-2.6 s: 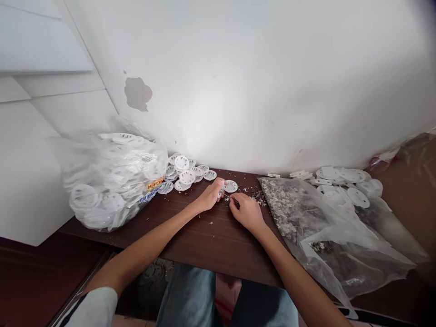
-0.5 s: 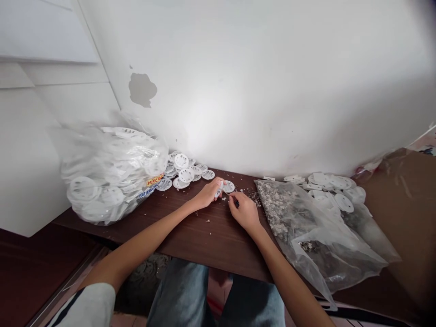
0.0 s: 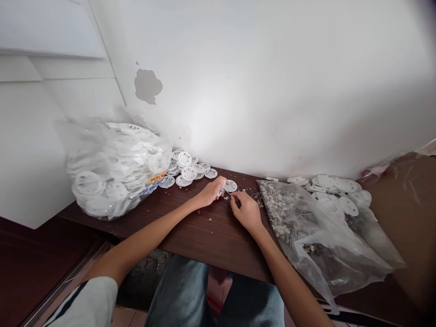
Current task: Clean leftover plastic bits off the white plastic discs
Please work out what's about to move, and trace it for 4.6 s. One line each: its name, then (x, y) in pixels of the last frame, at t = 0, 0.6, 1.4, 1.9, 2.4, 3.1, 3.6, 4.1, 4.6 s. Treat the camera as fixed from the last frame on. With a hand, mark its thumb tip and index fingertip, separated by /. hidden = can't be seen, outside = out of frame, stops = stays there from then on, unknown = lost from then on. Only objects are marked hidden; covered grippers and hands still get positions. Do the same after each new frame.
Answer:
white plastic disc: (221, 189) (221, 192) (222, 189) (223, 191) (224, 191) (222, 190) (222, 191) (217, 181) (218, 178)
small screwdriver-like scraping tool: (234, 197) (232, 199) (235, 198) (235, 198) (235, 197) (235, 198) (234, 199) (246, 191) (263, 188)
left hand: (223, 179)/(228, 186) (224, 182)/(229, 190) (223, 180)/(228, 185) (222, 181)/(229, 187) (222, 180)/(228, 186) (222, 180)/(227, 185) (223, 181)/(228, 186) (215, 173)/(221, 178) (218, 173)/(222, 169)
right hand: (234, 199)/(230, 196) (232, 201)/(229, 202) (234, 198)/(230, 199) (234, 198)/(230, 200) (234, 199)/(230, 200) (233, 198)/(230, 200) (233, 199)/(230, 201) (247, 194)/(245, 192) (258, 191)/(256, 185)

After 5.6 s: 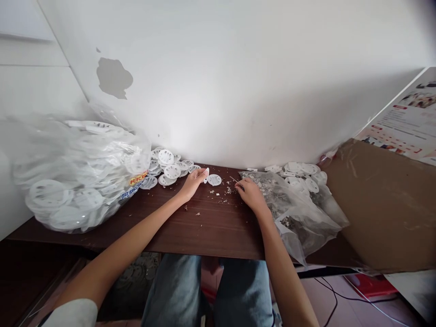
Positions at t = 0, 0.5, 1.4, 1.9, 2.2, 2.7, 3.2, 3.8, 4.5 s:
white plastic disc: (206, 175) (207, 177) (211, 181) (212, 183) (217, 185) (219, 186) (219, 189) stops
small screwdriver-like scraping tool: (238, 183) (239, 185) (241, 184) (239, 183) (236, 183) (229, 181) (228, 183) (229, 185) (227, 186)
left hand: (208, 172)/(208, 173) (209, 172)/(209, 174) (212, 176)/(213, 178) (213, 176)/(215, 179) (218, 180)/(221, 181) (219, 180)/(222, 182) (221, 184)/(221, 187) stops
right hand: (238, 186)/(236, 188) (240, 187)/(238, 190) (242, 188)/(240, 189) (241, 186)/(240, 189) (238, 186)/(236, 187) (225, 183)/(227, 180) (224, 187)/(227, 183) (222, 189)/(225, 184) (221, 189)/(222, 188)

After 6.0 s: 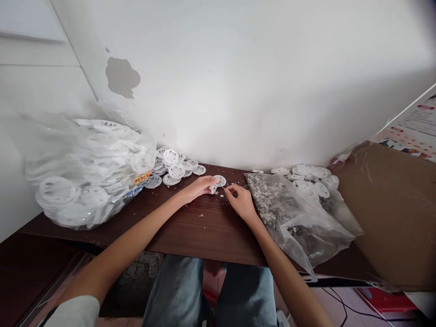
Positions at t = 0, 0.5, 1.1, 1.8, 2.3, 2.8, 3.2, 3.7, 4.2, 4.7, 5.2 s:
white plastic disc: (214, 187) (214, 187) (214, 187) (216, 187) (224, 191) (220, 181) (216, 183) (217, 188) (218, 191) stops
small screwdriver-like scraping tool: (230, 191) (230, 190) (229, 190) (232, 189) (234, 181) (237, 180) (228, 188) (229, 193) stops
left hand: (219, 180)/(220, 183) (219, 180)/(220, 184) (220, 180)/(221, 184) (219, 183)/(219, 180) (223, 198)/(230, 185) (223, 183)/(223, 179) (219, 183)/(220, 182) (220, 189)/(221, 187) (222, 192)/(222, 192) stops
right hand: (227, 190)/(226, 194) (227, 190)/(226, 194) (226, 190)/(225, 194) (230, 187)/(228, 191) (231, 184)/(229, 189) (233, 181)/(231, 186) (229, 189)/(224, 191) (226, 193)/(224, 198) (224, 194)/(223, 203) (224, 195)/(224, 204) (224, 194)/(228, 205)

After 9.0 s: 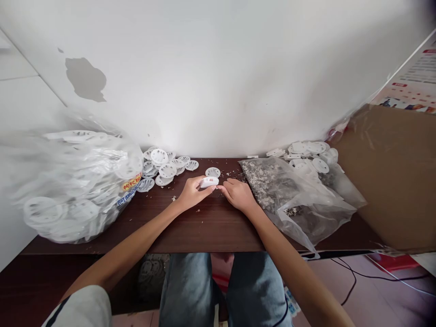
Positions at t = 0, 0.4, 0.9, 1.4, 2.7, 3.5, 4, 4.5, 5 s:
small screwdriver-like scraping tool: (220, 187) (220, 185) (221, 186) (220, 187) (220, 188) (221, 187) (220, 187) (224, 184) (228, 181)
left hand: (215, 187)/(214, 182) (215, 185)/(215, 179) (214, 188)/(216, 178) (214, 190)/(216, 180) (215, 189)/(216, 181) (216, 187)/(214, 181) (216, 186)/(213, 182) (214, 186)/(215, 182) (220, 195)/(219, 167)

